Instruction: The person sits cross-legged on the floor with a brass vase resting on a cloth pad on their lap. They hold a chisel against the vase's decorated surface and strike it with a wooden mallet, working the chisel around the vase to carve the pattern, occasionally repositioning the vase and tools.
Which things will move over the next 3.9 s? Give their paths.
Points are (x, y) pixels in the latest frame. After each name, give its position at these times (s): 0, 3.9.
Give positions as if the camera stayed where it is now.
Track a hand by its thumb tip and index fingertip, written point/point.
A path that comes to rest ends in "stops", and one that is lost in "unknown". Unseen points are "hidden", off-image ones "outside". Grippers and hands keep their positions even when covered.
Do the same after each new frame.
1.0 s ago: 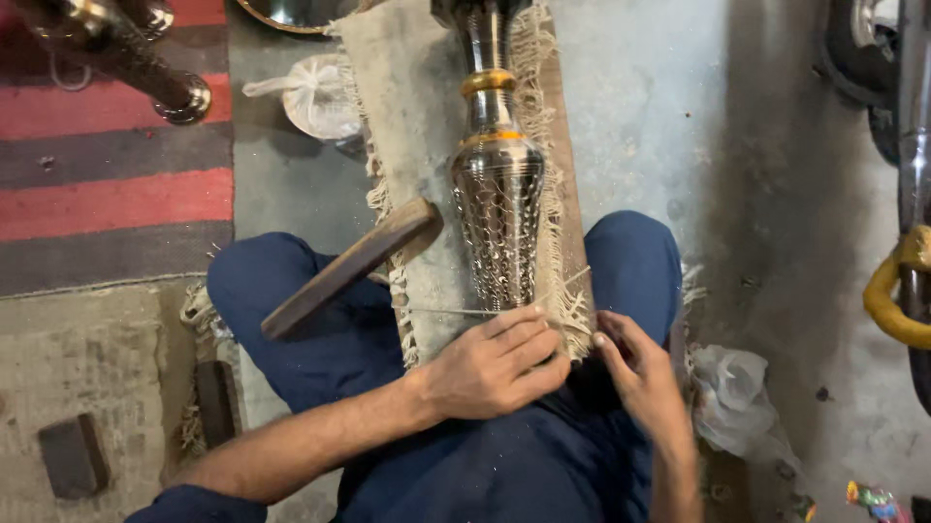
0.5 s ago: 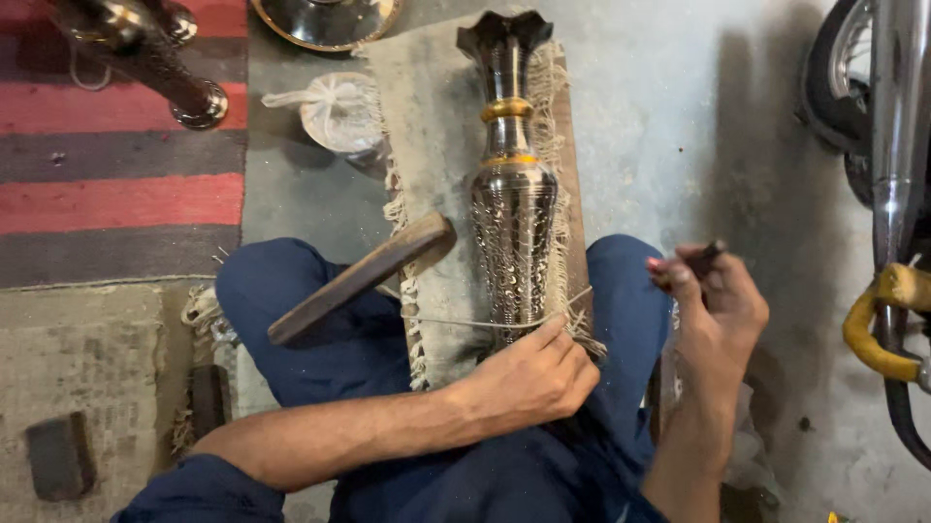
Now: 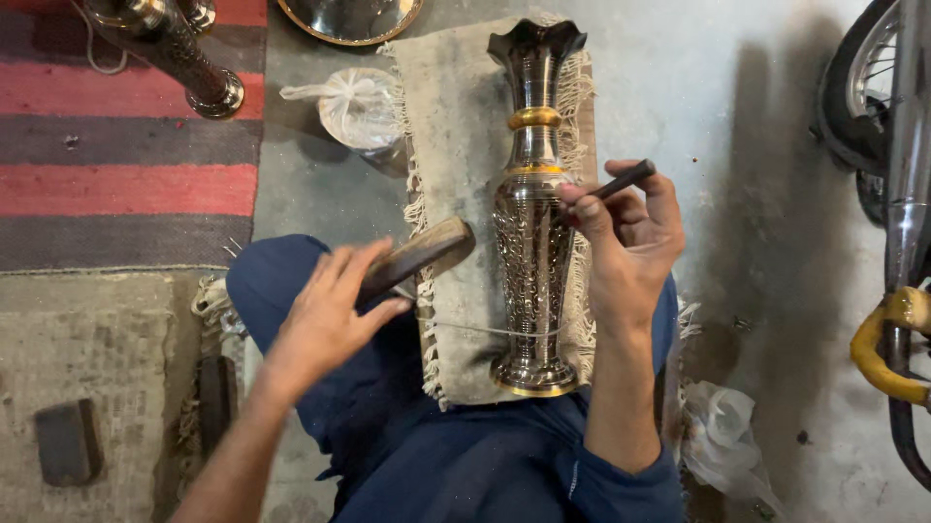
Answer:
dark metal chisel: (608, 187) (647, 198)
right hand: (588, 195)/(614, 166) (631, 193)/(666, 176)

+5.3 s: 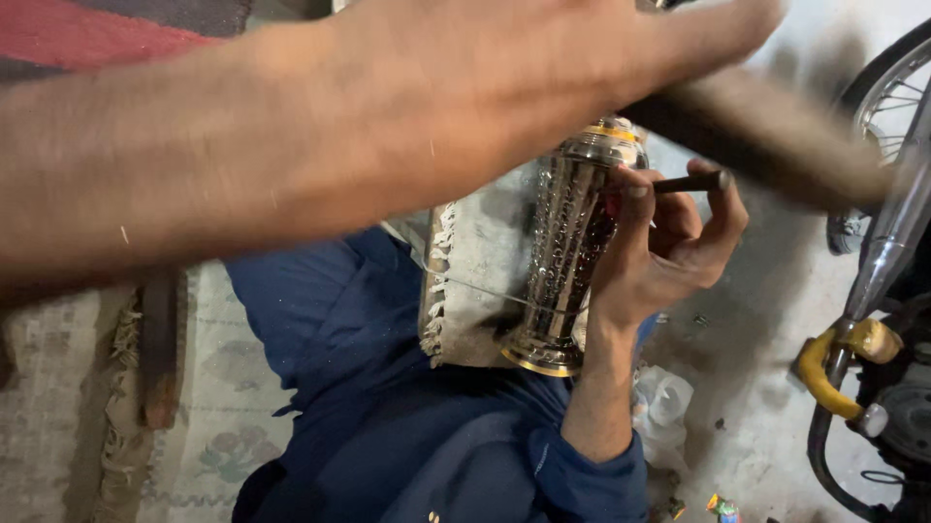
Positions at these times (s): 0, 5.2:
wooden mallet stick: (698, 109) (621, 86)
dark metal chisel: (675, 185) (652, 189)
left hand: (668, 94)/(799, 31) (501, 91)/(552, 52)
right hand: (646, 176)/(704, 174) (624, 188)/(677, 178)

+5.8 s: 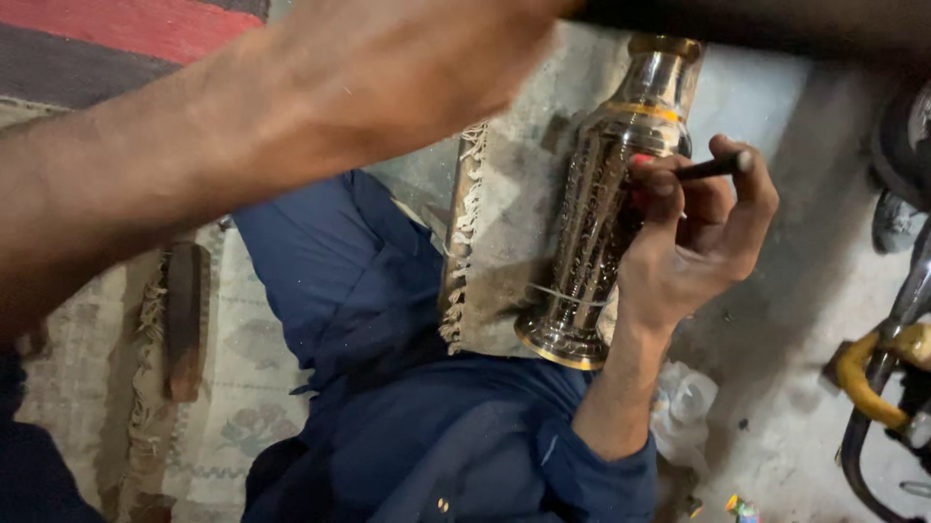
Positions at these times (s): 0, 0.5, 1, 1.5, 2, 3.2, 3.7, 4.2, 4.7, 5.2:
engraved brass vase: (614, 171) (614, 171) (614, 171) (614, 171) (628, 152) stops
wooden mallet stick: (698, 20) (764, 18) (538, 144) (451, 192) (441, 206) (421, 166) (639, 105) (673, 98) (779, 38) (770, 43)
dark metal chisel: (695, 170) (710, 170) (774, 186) (828, 129) (720, 208) (728, 116) (722, 118) (724, 120) (724, 120) (717, 123)
left hand: (544, 55)/(590, 0) (585, 47)/outside unknown
right hand: (669, 170)/(735, 150) (685, 172)/(748, 161) (765, 185)/(794, 171) (771, 116)/(800, 107) (704, 200)/(709, 201) (705, 127)/(742, 81) (699, 132)/(744, 96) (706, 132)/(748, 94) (695, 132)/(745, 100) (694, 136)/(736, 95)

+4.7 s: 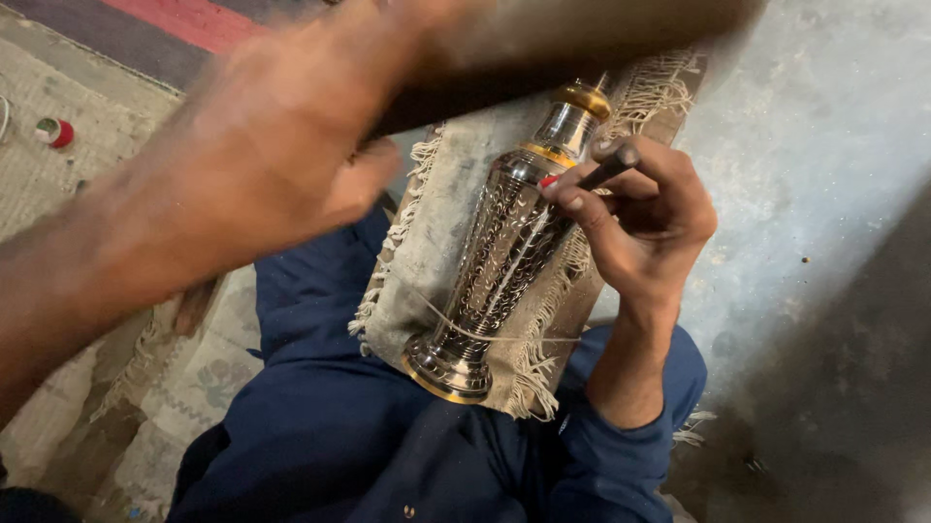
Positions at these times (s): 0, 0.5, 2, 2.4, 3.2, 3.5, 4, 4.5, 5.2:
wooden mallet stick: (487, 61) (473, 63) (441, 75) (441, 71) (339, 44) (346, 112) (435, 75) (481, 49) (481, 45)
dark metal chisel: (596, 176) (589, 177) (580, 186) (587, 176) (671, 159) (587, 181) (590, 179) (582, 184) (576, 189)
left hand: (393, 121)/outside (356, 90)/outside (383, 84)/outside (362, 78)/(471, 1) (357, 126)/(357, 14) (398, 203)/(393, 126) (368, 124)/(415, 17) (377, 71)/outside (363, 80)/(431, 29)
right hand: (573, 185)/(610, 156) (570, 188)/(603, 151) (567, 193)/(585, 150) (569, 191)/(593, 143) (633, 167)/(667, 137) (567, 192)/(597, 152) (568, 188)/(602, 157) (559, 192)/(597, 161) (556, 197)/(587, 175)

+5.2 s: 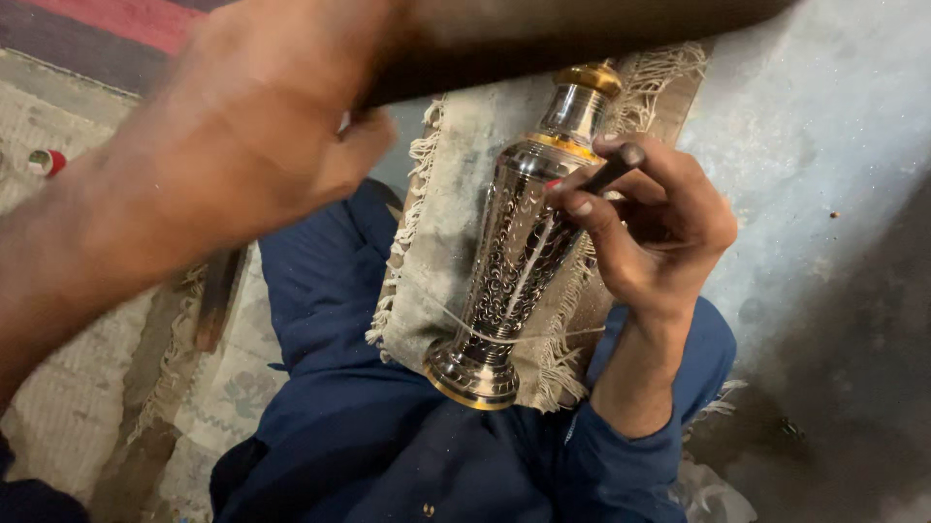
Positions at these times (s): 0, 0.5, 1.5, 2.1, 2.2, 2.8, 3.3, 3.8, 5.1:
wooden mallet stick: (487, 36) (483, 48) outside (341, 112) (366, 100) (390, 94) (386, 105) (426, 43) (399, 94)
dark metal chisel: (599, 179) (598, 177) (587, 161) (577, 179) (578, 174) (581, 176) (580, 183) stops
left hand: (359, 89)/(430, 26) (359, 58)/outside (338, 52)/outside (398, 203)/(385, 120) (392, 192)/(386, 106) (349, 118)/outside (341, 100)/(382, 27) (355, 90)/(374, 4) (334, 97)/(398, 18)
right hand: (578, 188)/(610, 163) (579, 189)/(605, 152) (577, 182)/(615, 135) (557, 193)/(584, 141) (557, 191)/(589, 137) (558, 194)/(596, 150) (562, 188)/(594, 149) (555, 195)/(584, 157) (563, 195)/(589, 154)

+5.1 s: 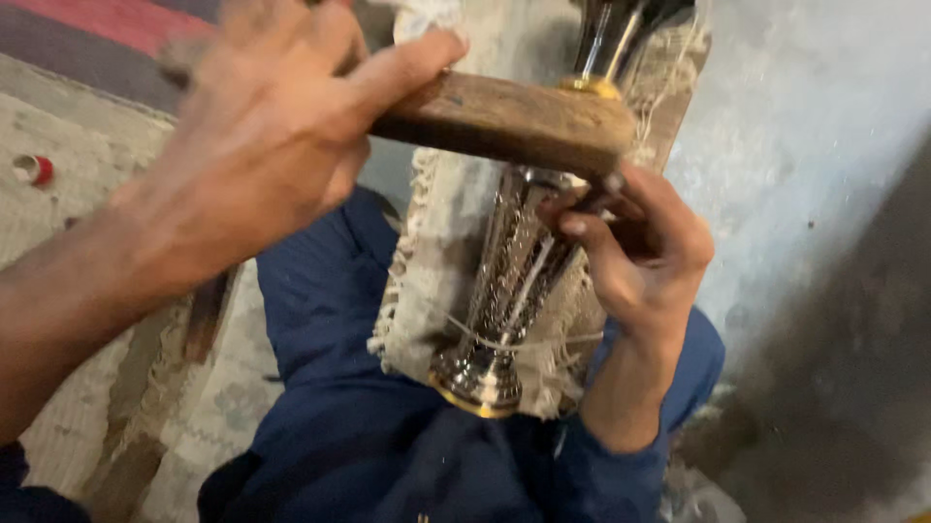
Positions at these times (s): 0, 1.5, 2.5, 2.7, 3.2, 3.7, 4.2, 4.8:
wooden mallet stick: (422, 109) (389, 142) (380, 145) (386, 148) (395, 89) (388, 130) (395, 65) (322, 112)
dark metal chisel: (594, 198) (563, 192) (565, 197) (564, 199) (565, 198) (567, 202) (583, 188) (625, 184)
left hand: (356, 111)/(428, 38) (356, 206)/(356, 135) (335, 140)/(375, 79) (348, 141)/(374, 74) (344, 141)/(365, 69) (349, 119)/(400, 70) (368, 133)/(381, 4) (342, 198)/(318, 104)
right hand: (573, 207)/(600, 167) (546, 213)/(566, 170) (547, 212)/(568, 166) (546, 213)/(562, 159) (547, 217)/(562, 172) (551, 220)/(565, 169) (561, 209)/(592, 165) (599, 201)/(619, 161)

